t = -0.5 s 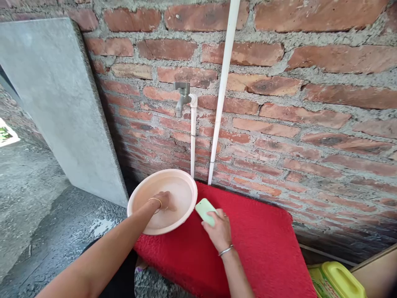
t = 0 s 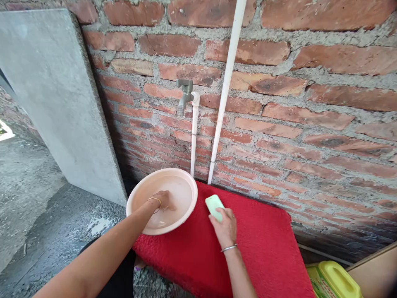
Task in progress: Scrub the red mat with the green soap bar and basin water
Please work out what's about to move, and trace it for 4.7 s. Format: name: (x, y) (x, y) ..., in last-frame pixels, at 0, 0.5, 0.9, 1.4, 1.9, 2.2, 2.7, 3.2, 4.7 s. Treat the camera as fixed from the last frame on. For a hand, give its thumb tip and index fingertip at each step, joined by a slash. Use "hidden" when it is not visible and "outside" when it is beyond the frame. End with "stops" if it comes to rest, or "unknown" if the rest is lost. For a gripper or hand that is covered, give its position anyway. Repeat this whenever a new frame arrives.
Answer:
pale green soap bar: (216, 208) (281, 220) (210, 198) (286, 219) (281, 220) (288, 225) (270, 218) (206, 208) (249, 241)
right hand: (213, 216)/(215, 211) (275, 220)/(281, 222) (210, 205)/(212, 200) (281, 220)/(286, 222) (278, 223)/(281, 222) (283, 226)/(288, 227) (265, 222)/(268, 220) (205, 215)/(207, 207) (245, 249)/(248, 240)

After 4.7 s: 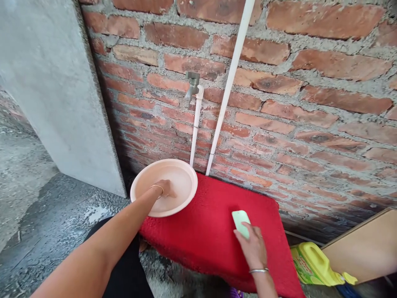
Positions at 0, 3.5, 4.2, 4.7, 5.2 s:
pale green soap bar: (242, 224) (216, 228) (202, 229) (252, 231) (207, 211)
right hand: (238, 231)/(242, 224) (212, 236)/(214, 228) (198, 240)/(200, 230) (246, 234)/(250, 230) (204, 220)/(206, 212)

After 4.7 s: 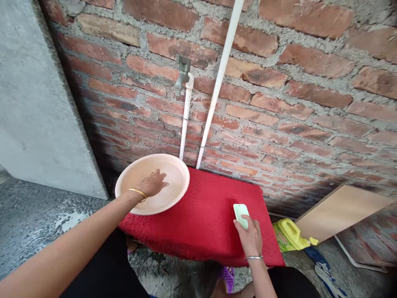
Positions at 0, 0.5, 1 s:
pale green soap bar: (242, 216) (200, 203) (270, 212)
left hand: (168, 182)/(166, 178) (177, 188)/(171, 182) (176, 187)/(172, 178)
right hand: (236, 219)/(240, 216) (198, 212)/(199, 203) (263, 213)/(268, 213)

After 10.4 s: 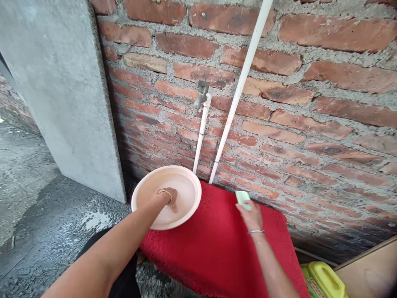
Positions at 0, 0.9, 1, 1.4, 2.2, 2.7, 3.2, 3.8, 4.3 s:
pale green soap bar: (244, 200) (257, 213) (259, 215) (206, 203) (239, 215) (245, 221) (280, 237) (238, 224) (278, 245)

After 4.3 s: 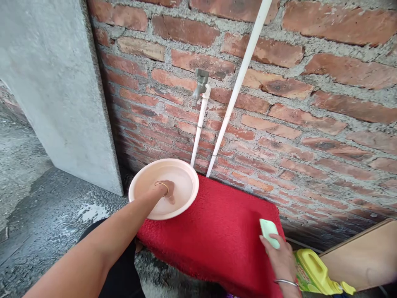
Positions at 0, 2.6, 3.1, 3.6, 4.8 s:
pale green soap bar: (270, 233) (246, 258) (271, 292) hidden (204, 243)
right hand: (256, 232)/(260, 232) (243, 268)/(245, 261) outside/(274, 295) unknown

